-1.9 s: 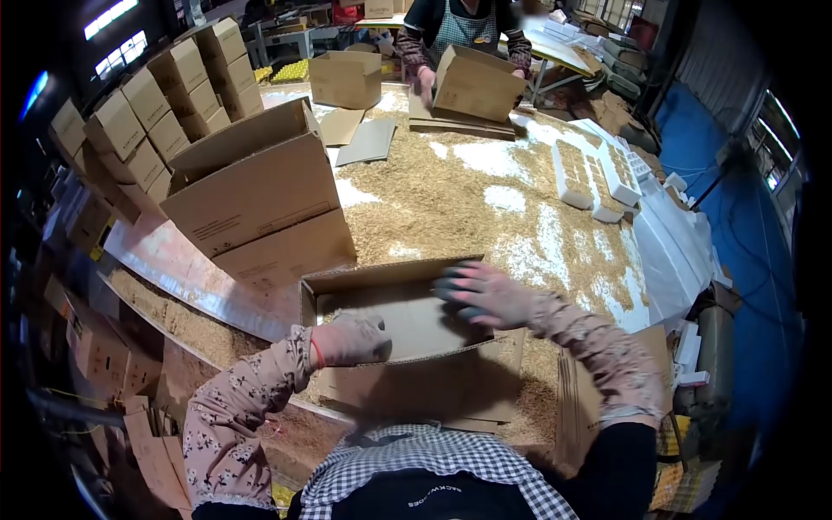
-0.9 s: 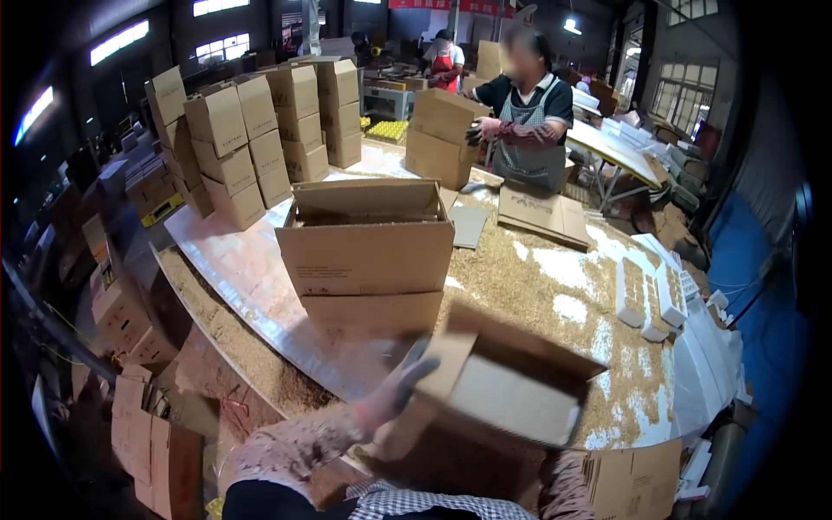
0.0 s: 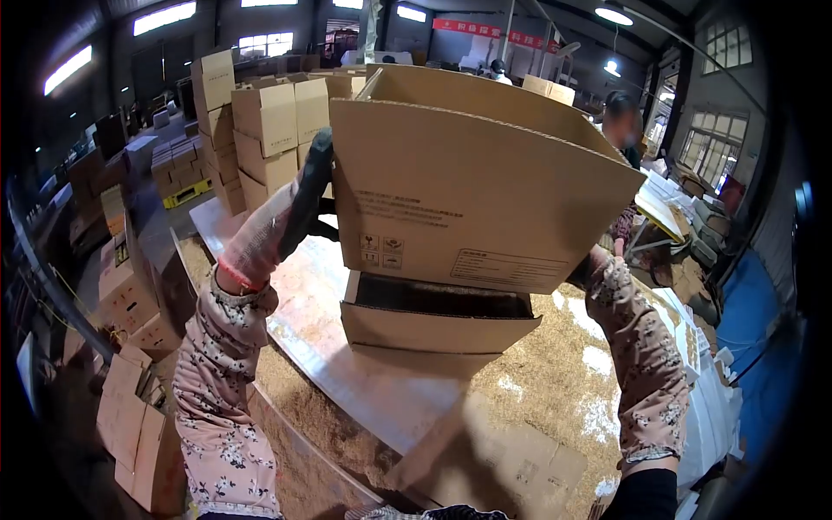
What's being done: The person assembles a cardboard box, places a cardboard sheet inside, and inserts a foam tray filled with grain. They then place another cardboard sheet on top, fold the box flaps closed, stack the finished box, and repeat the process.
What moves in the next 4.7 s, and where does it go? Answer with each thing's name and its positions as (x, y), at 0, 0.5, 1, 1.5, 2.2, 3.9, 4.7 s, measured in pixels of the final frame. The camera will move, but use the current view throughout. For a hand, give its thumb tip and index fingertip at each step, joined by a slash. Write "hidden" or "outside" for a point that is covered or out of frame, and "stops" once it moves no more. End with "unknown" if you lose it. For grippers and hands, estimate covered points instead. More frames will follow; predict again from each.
brown cardboard box: (474, 188) (472, 215) (458, 192) (453, 211) (445, 203) hidden (242, 138)
brown cardboard box: (439, 322) (439, 322) (439, 322) (439, 322) (421, 300) hidden (248, 196)
brown cardboard box: (422, 363) (422, 363) (422, 363) (422, 363) (419, 347) hidden (255, 235)
brown cardboard box: (494, 461) (494, 461) (494, 461) (494, 461) hidden (489, 461) (617, 457)
left hand: (322, 161)/(345, 144) (372, 294)/(340, 241) (352, 259)/(342, 227) (332, 194)/(334, 162) (379, 215)/(374, 182) (393, 361)/(395, 345) (573, 413)/(575, 390)
right hand: (542, 228)/(532, 234) (533, 236)/(520, 243) (574, 176)/(557, 157) (577, 210)/(587, 187) (475, 346)/(481, 334) (562, 473)/(575, 477) (618, 454)/(643, 434)

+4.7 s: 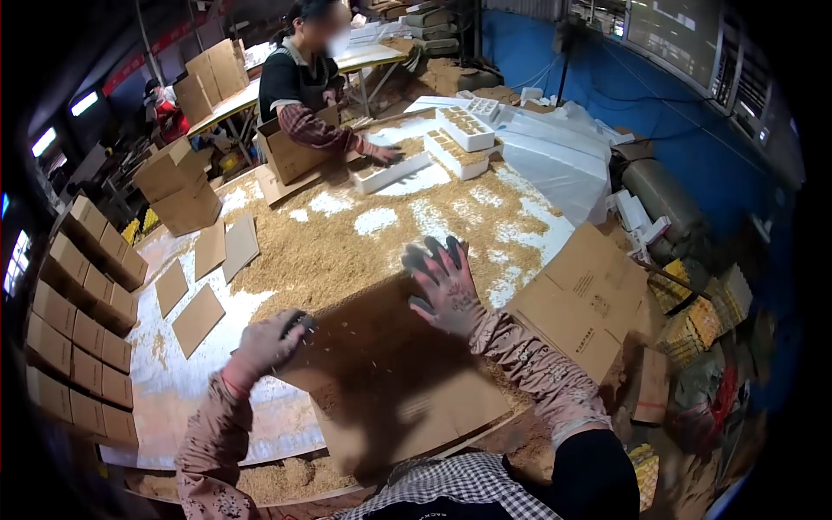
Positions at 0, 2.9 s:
brown cardboard box: (377, 335) (395, 306)
white foam tray of grain: (464, 127) (458, 173)
left hand: (309, 331)/(298, 309) (313, 347)/(294, 340)
right hand: (415, 305)/(413, 269) (488, 179)/(491, 186)

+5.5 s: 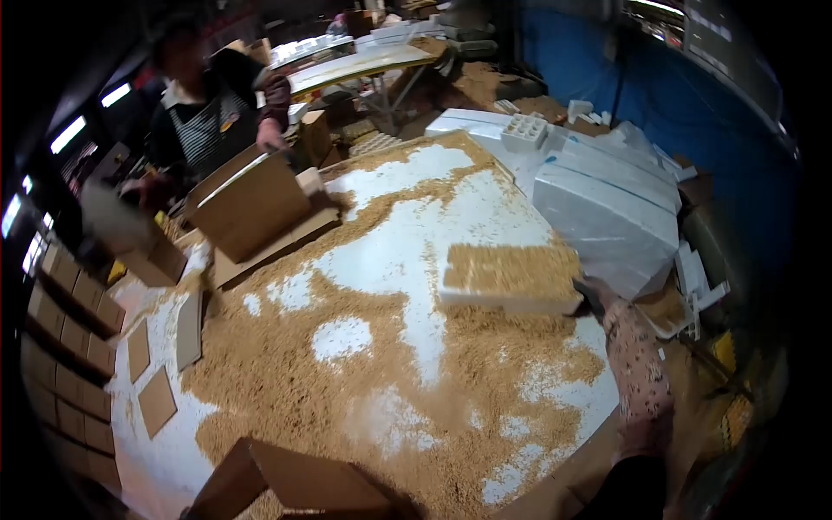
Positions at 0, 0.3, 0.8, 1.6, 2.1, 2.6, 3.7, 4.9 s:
brown cardboard box: (299, 487) outside outside outside outside outside outside hidden
white foam tray of grain: (510, 278) (478, 363) (402, 439) (281, 513) outside outside outside hidden
brown cardboard sheet: (156, 400) (156, 400) (156, 400) (156, 400) (155, 403) (190, 415) outside outside
left hand: outside/(198, 512) outside unknown
right hand: (572, 280)/(570, 280) (550, 355)/(548, 333) (571, 512)/(571, 438) outside outside outside/(154, 508) outside outside

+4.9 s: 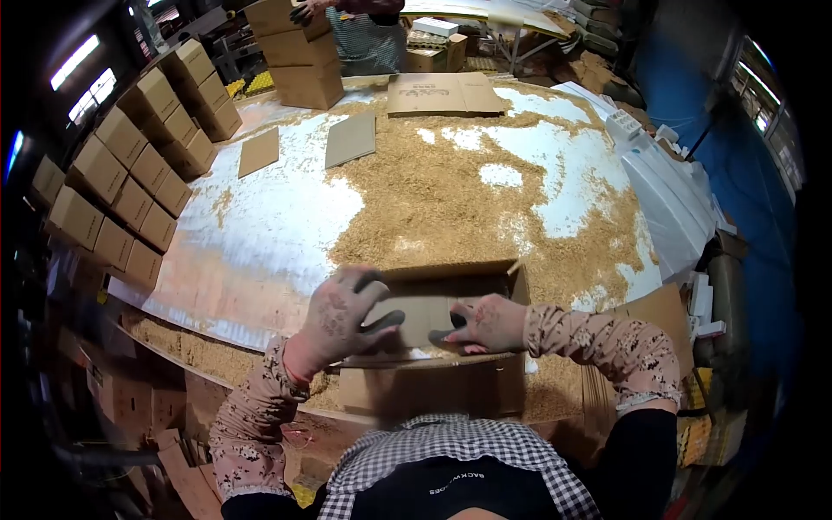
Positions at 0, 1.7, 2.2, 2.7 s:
brown cardboard box: (435, 331) (167, 260) (150, 264) hidden
brown cardboard sheet: (422, 318) (176, 257) hidden hidden
flattened cardboard box: (435, 394) (435, 394) (435, 394) (504, 329)
left hand: (395, 324)/(385, 288) (144, 286)/(154, 276) (262, 323)/(267, 317) (419, 331)/(418, 343)
right hand: (468, 347)/(441, 341) (196, 256)/(218, 259) (362, 282)/(382, 269) (595, 307)/(605, 301)

